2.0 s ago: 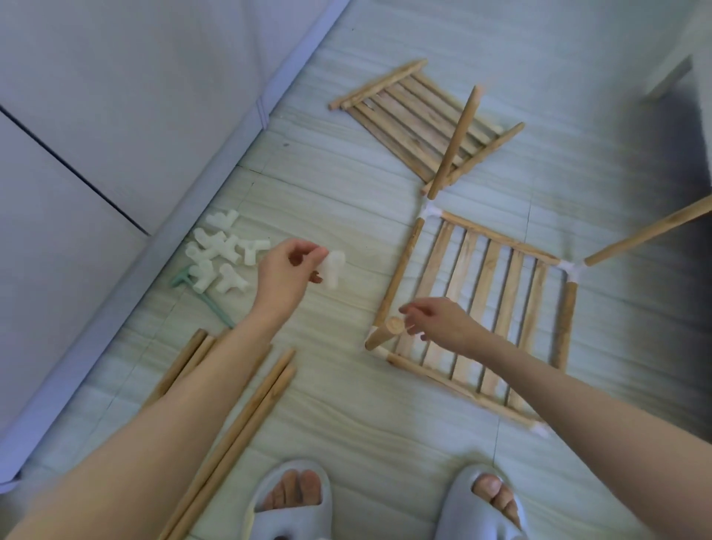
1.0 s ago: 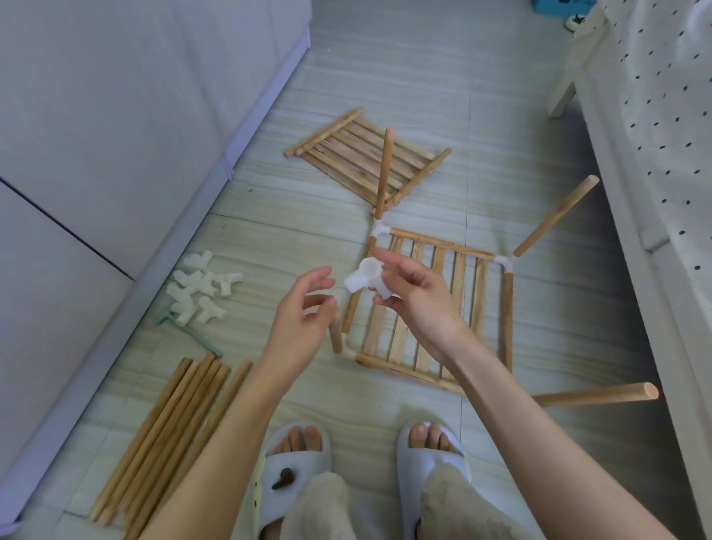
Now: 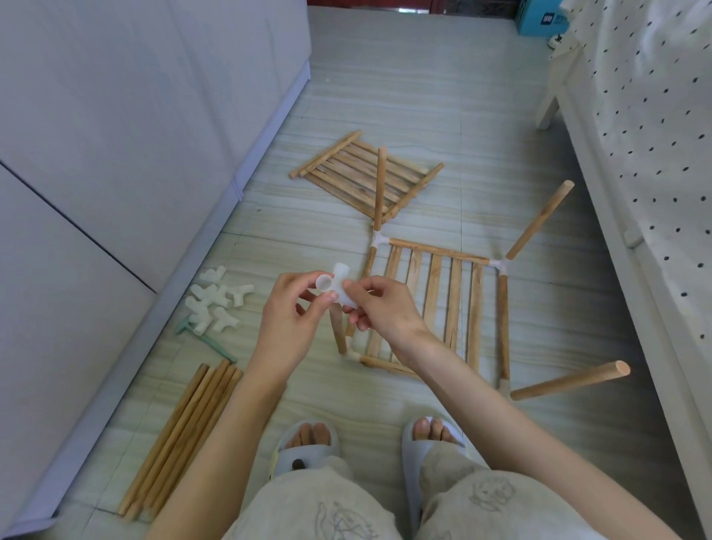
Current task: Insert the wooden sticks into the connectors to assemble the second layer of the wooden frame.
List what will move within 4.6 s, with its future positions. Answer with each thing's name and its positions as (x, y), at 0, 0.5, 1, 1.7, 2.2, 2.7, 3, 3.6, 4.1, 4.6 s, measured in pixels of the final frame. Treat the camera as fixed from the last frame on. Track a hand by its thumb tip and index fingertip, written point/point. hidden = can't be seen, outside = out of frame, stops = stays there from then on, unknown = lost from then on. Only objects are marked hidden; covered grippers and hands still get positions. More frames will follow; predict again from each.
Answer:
wooden rack frame with slatted base and four posts: (432, 312) (432, 312) (432, 312) (432, 312) (428, 296) (425, 283) (424, 285) (399, 302) (398, 304) (397, 298)
white plastic connector: (336, 285) (336, 294) (335, 298) (344, 300) (415, 339) (541, 319) (535, 326) (559, 322) (551, 313) (551, 323)
left hand: (337, 289)/(335, 277) (329, 303)/(337, 285) (319, 279)/(343, 285) (335, 287)/(364, 302) (405, 354)/(410, 359) (338, 257)/(314, 235) (336, 234)/(321, 220) (305, 308)/(304, 314) (300, 286)/(310, 295) (298, 290)/(310, 303)
right hand: (345, 280)/(343, 295) (351, 293)/(344, 300) (342, 300)/(340, 304) (348, 302)/(347, 305) (428, 333)/(422, 324) (560, 287)/(535, 297) (538, 300)/(516, 290) (602, 303)/(557, 303) (551, 297)/(574, 321) (557, 300)/(577, 322)

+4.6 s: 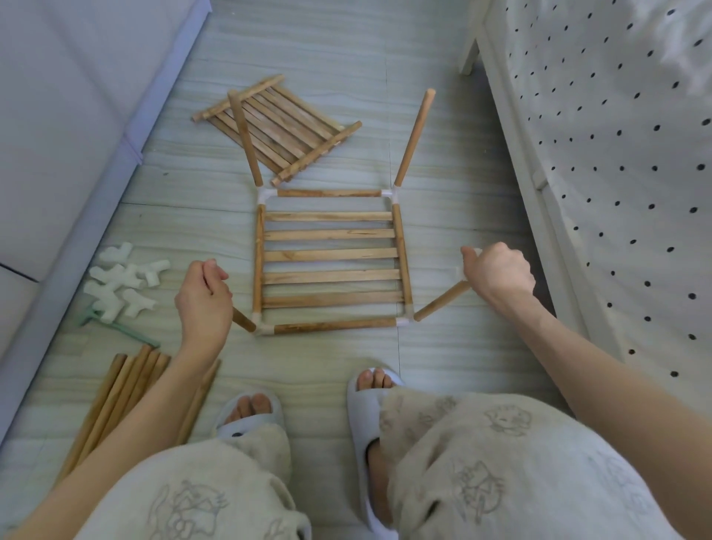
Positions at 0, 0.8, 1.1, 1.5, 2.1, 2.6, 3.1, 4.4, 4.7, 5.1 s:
white plastic connector: (469, 267) (462, 269) (458, 272) (463, 261) (470, 244) (470, 244) (470, 244) (463, 255) (467, 252) (461, 256)
round wooden stick: (182, 418) (182, 418) (182, 418) (182, 418) (182, 418) (182, 418) (190, 407) (348, 270) (345, 259) (342, 262)
left hand: (207, 261)/(224, 274) (207, 261)/(225, 274) (209, 260)/(227, 273) (212, 231)/(225, 244) (168, 359)/(175, 341) (175, 410)/(183, 402) (219, 377)/(215, 373) (408, 263)/(406, 259) (414, 262)/(396, 257) (423, 263)/(399, 274)
right hand: (471, 244)/(490, 263) (462, 246)/(480, 275) (459, 249)/(478, 281) (460, 222)/(477, 246) (313, 342)/(320, 344) (316, 393)/(305, 364) (313, 377)/(315, 355) (465, 224)/(448, 227) (490, 195)/(440, 213) (461, 209)/(432, 225)

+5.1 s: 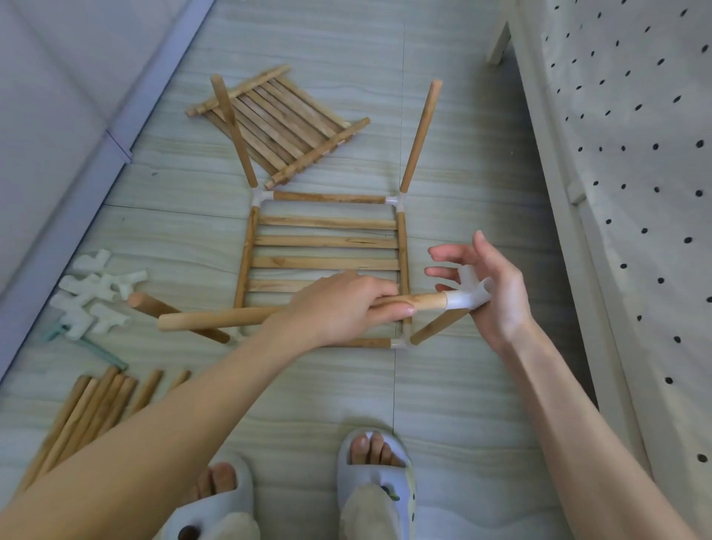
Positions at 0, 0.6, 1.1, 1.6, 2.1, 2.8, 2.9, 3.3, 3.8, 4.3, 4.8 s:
white plastic connector: (469, 292) (466, 292) (471, 297) (461, 288) (452, 288) (458, 287) (460, 285) (451, 283) (456, 280) (469, 282) (472, 275)
round wooden stick: (303, 312) (296, 301) (301, 299) (296, 296) (296, 298) (303, 290) (303, 289) (301, 285) (318, 287) (322, 281) (347, 276)
left hand: (415, 308)/(387, 318) (384, 310)/(348, 303) (406, 309)/(380, 295) (390, 303)/(358, 284) (384, 304)/(355, 288) (227, 296)/(200, 255) (200, 286)/(178, 257) (172, 275)/(175, 269) (187, 286)/(194, 274) (154, 271)/(181, 270) (99, 390)/(114, 374)
right hand: (470, 238)/(431, 257) (471, 235)/(440, 252) (450, 241)/(420, 257) (469, 241)/(445, 248) (458, 273)/(427, 254) (421, 305)/(432, 294) (428, 304)/(436, 295) (437, 293)/(435, 313) (446, 290)/(443, 311) (408, 330)/(429, 322) (261, 371)/(269, 347)

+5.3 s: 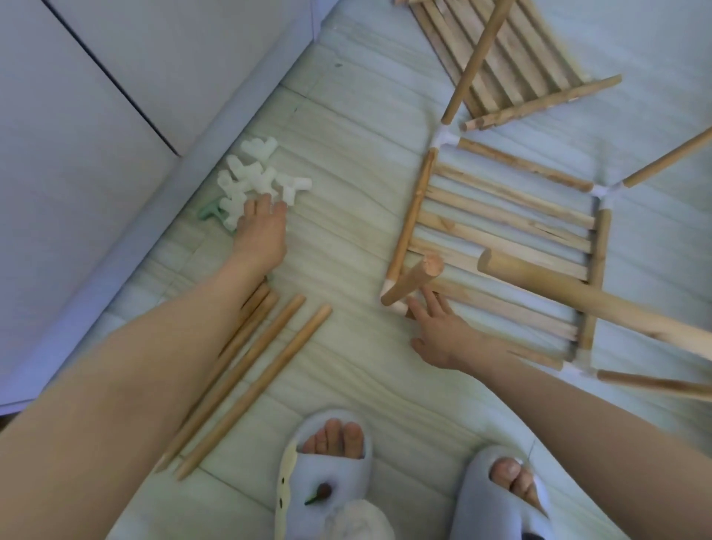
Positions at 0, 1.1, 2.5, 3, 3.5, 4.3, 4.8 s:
round wooden stick: (612, 307) (612, 307) (647, 269) (604, 286) (598, 294) (606, 308) (604, 320)
white plastic connector: hidden (372, 230) (438, 227) (435, 237) (431, 241) (433, 252) (434, 248)
left hand: (270, 232)/(277, 199) (411, 275)/(432, 309) (439, 246)/(461, 221) (447, 255)/(457, 225) (446, 259)/(440, 234) (386, 195)/(441, 208) (440, 183)/(471, 241)
right hand: (411, 334)/(406, 292) (432, 430)/(472, 352) (597, 241)/(568, 216) (538, 273)/(524, 262) (533, 292)/(512, 276) (511, 308)/(506, 290) (485, 291)/(479, 268)

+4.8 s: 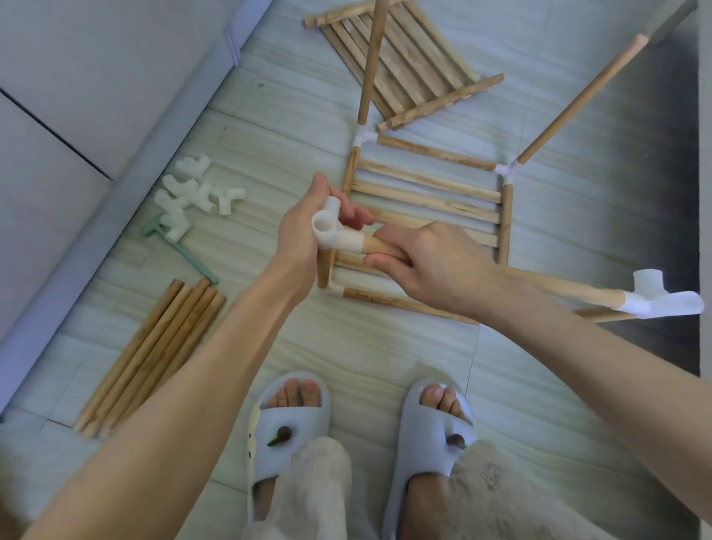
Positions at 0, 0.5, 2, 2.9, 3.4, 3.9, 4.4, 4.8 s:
wooden rack frame with slatted base and four posts: (424, 224) (424, 224) (424, 224) (419, 218) (422, 220) (422, 221) (414, 236) (405, 245)
white plastic connector: (659, 298) (659, 298) (659, 298) (649, 266) (629, 275) (650, 280) (704, 144) (645, 86)
round wooden stick: (492, 273) (497, 268) (501, 264) (505, 251) (493, 254) (497, 265) (604, 250) (621, 221)
white plastic connector: (334, 228) (334, 225) (346, 232) (374, 233) (368, 227) (364, 246) (518, 343) (601, 344)
left hand: (319, 174)/(346, 215) (370, 191)/(361, 209) (344, 166)/(360, 165) (350, 180)/(376, 189) (331, 165)/(363, 170) (348, 188)/(372, 202) (422, 268)/(432, 277) (332, 277)/(346, 280)
right hand: (360, 252)/(363, 237) (342, 244)/(347, 230) (405, 254)/(413, 246) (687, 225)/(674, 222) (646, 267)/(625, 254) (616, 274)/(598, 273) (590, 259)/(569, 251) (621, 253)/(611, 225)

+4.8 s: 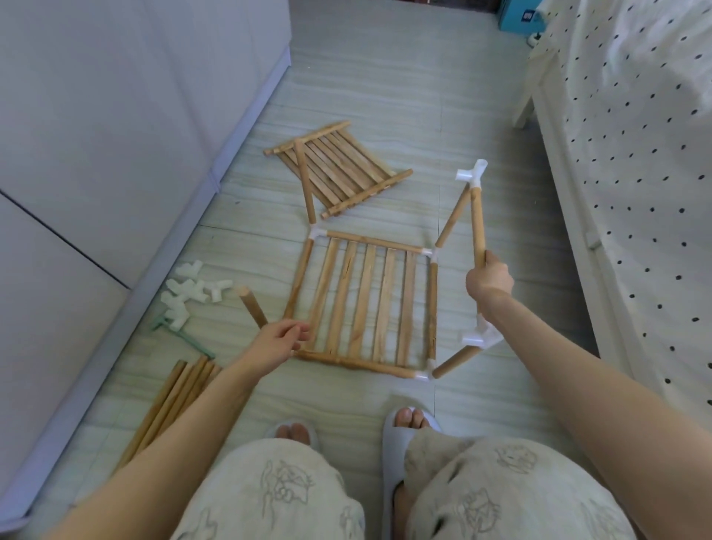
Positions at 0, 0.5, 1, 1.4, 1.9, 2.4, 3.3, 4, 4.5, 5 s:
white plastic connector: (473, 174) (462, 168) (456, 164) stops
round wooden stick: (481, 254) (474, 248) (473, 240) stops
slatted wooden shelf panel: (339, 167) (339, 167) (339, 167) (339, 167) (339, 167) (339, 157) (295, 100) (343, 190) (352, 215) (338, 228)
left hand: (297, 326)/(309, 327) (260, 316)/(257, 313) (258, 337)/(263, 322) (263, 280)/(262, 257) (306, 302)/(301, 263) (307, 283)/(302, 263) (249, 127)/(285, 143) (231, 160)/(255, 168) (246, 184)/(229, 160) (387, 167)/(365, 160)
right hand: (485, 274)/(479, 257) (452, 277)/(471, 249) (408, 284)/(411, 252) (358, 245)/(364, 228) (335, 200)/(340, 209) (342, 177)/(336, 180) (368, 204)/(357, 193) (448, 193)/(474, 174) (454, 192)/(440, 226) (429, 198)/(408, 229)

